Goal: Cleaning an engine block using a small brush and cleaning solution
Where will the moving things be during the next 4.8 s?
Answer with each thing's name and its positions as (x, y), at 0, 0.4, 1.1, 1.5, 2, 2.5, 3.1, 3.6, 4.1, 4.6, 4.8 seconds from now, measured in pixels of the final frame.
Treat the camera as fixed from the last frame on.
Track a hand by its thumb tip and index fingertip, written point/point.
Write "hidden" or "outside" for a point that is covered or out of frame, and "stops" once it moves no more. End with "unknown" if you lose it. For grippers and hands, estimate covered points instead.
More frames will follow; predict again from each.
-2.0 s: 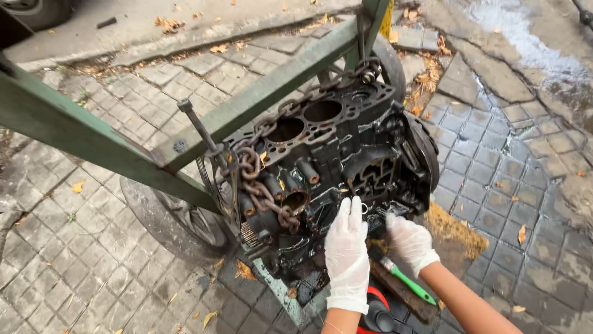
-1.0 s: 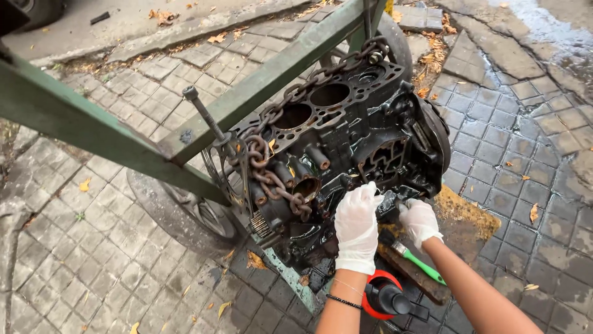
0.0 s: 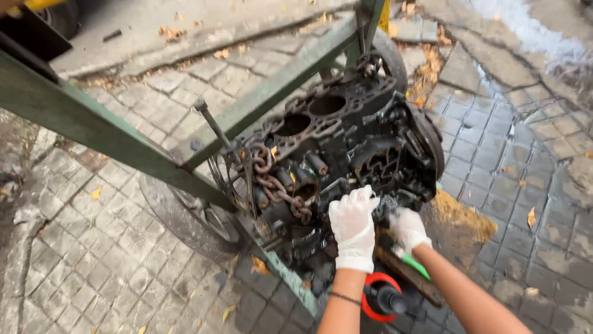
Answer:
green-handled paintbrush: (410, 261) (410, 261) (408, 258) (410, 237) (411, 225) (398, 224) (416, 217) (418, 219) (444, 212) (432, 215) (431, 216)
small flat metal scraper: (390, 212) (384, 220) (412, 240) stops
right hand: (389, 215)/(390, 220) (381, 218)/(388, 227) (405, 267)/(413, 261) (410, 240)/(417, 242) (418, 224)/(419, 230) (408, 231)/(408, 219) (418, 224)/(417, 225) (414, 224)/(416, 225) (433, 217)/(431, 217) (425, 216)/(413, 191) (424, 217)/(423, 196)

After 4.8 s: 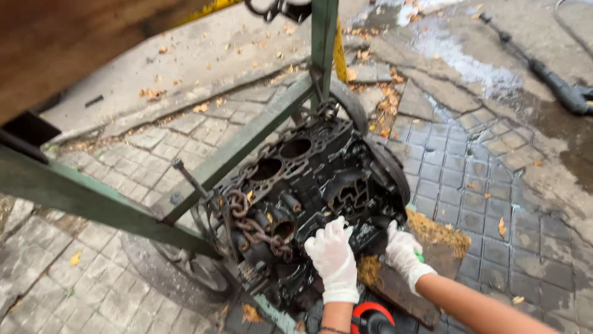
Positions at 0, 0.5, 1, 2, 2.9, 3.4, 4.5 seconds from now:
green-handled paintbrush: (400, 239) (406, 247) (417, 251) (400, 242) (377, 246) (377, 251) (386, 237)
right hand: (399, 241)/(395, 221) (407, 254)/(405, 230) (411, 261)/(412, 239) (410, 255)/(400, 238) (386, 257)/(375, 235) (387, 266)/(371, 243) (382, 239)/(376, 237)

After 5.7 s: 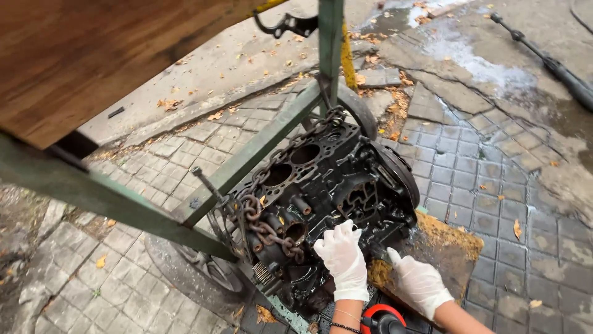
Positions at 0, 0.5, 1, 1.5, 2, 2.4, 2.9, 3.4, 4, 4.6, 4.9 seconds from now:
green-handled paintbrush: (393, 259) (416, 237) (405, 243) (397, 240) (398, 238) (391, 245) (397, 237) (401, 237) (387, 247) (437, 266) (419, 248)
right hand: (408, 272)/(390, 246) (440, 258)/(414, 229) (419, 257)/(401, 232) (400, 245)/(392, 231) (402, 260)/(400, 237) (405, 255)/(389, 238) (413, 246)/(399, 226) (413, 243)/(401, 226) (401, 256)/(385, 240) (442, 267)/(438, 276) (414, 244)/(418, 257)

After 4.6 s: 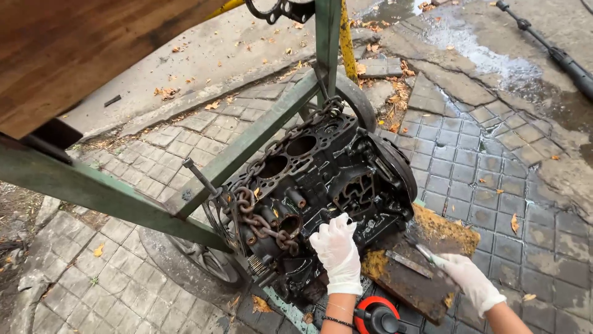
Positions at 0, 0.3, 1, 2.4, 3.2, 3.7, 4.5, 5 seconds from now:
green-handled paintbrush: (433, 259) (415, 242) (414, 265) (406, 285) stops
small flat metal scraper: (410, 264) (410, 264) (410, 264) hidden hidden hidden (371, 237) (378, 234)
right hand: (437, 260)/(433, 269) (410, 238)/(414, 250) (407, 259)/(410, 258) (393, 222)/(398, 234) (387, 232)/(391, 240) (386, 240)/(382, 233) (375, 233)/(381, 248) (383, 236)/(383, 241)

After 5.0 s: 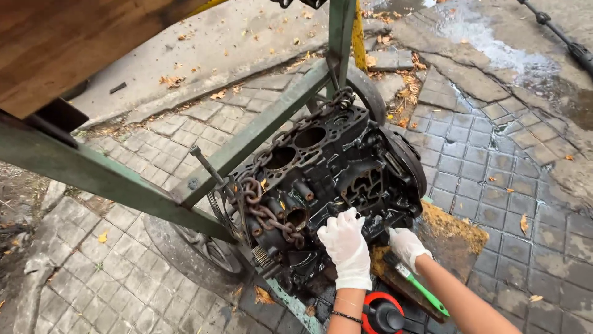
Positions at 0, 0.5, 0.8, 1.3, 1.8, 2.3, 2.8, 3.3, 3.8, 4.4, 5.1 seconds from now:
small flat metal scraper: (389, 231) (390, 227) (388, 222) hidden hidden hidden hidden hidden hidden (397, 221) (420, 223)
right hand: (392, 234)/(391, 239) (387, 226)/(396, 239) (390, 224)/(392, 231) (391, 240)/(389, 235) (394, 242)/(392, 238) (379, 239)/(390, 247) (389, 259)/(390, 251) (380, 257)/(384, 253) (377, 256)/(377, 254) (406, 246)/(416, 234) (421, 226)/(420, 233)

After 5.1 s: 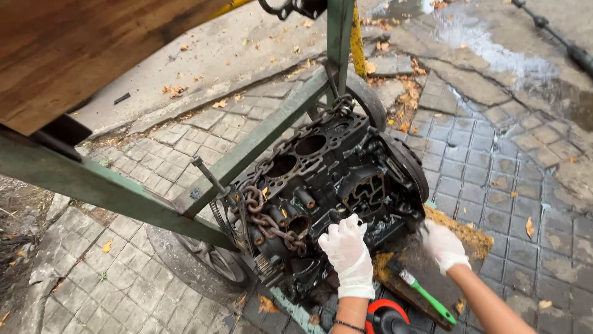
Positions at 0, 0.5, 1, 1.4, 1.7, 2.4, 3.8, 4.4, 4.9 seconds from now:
green-handled paintbrush: (420, 289) (420, 289) (420, 289) (420, 289) (420, 289) (420, 289) (399, 240) (405, 242) (404, 242)
small flat metal scraper: (422, 228) (409, 224) (397, 220) hidden hidden hidden hidden hidden hidden
right hand: (422, 232)/(422, 239) (421, 240)/(412, 227) (417, 232)/(408, 229) (414, 220)/(408, 224) (419, 223)/(411, 226) (413, 221)/(408, 227) (396, 244)/(403, 242) (409, 236)/(407, 223) (406, 238)/(399, 225)

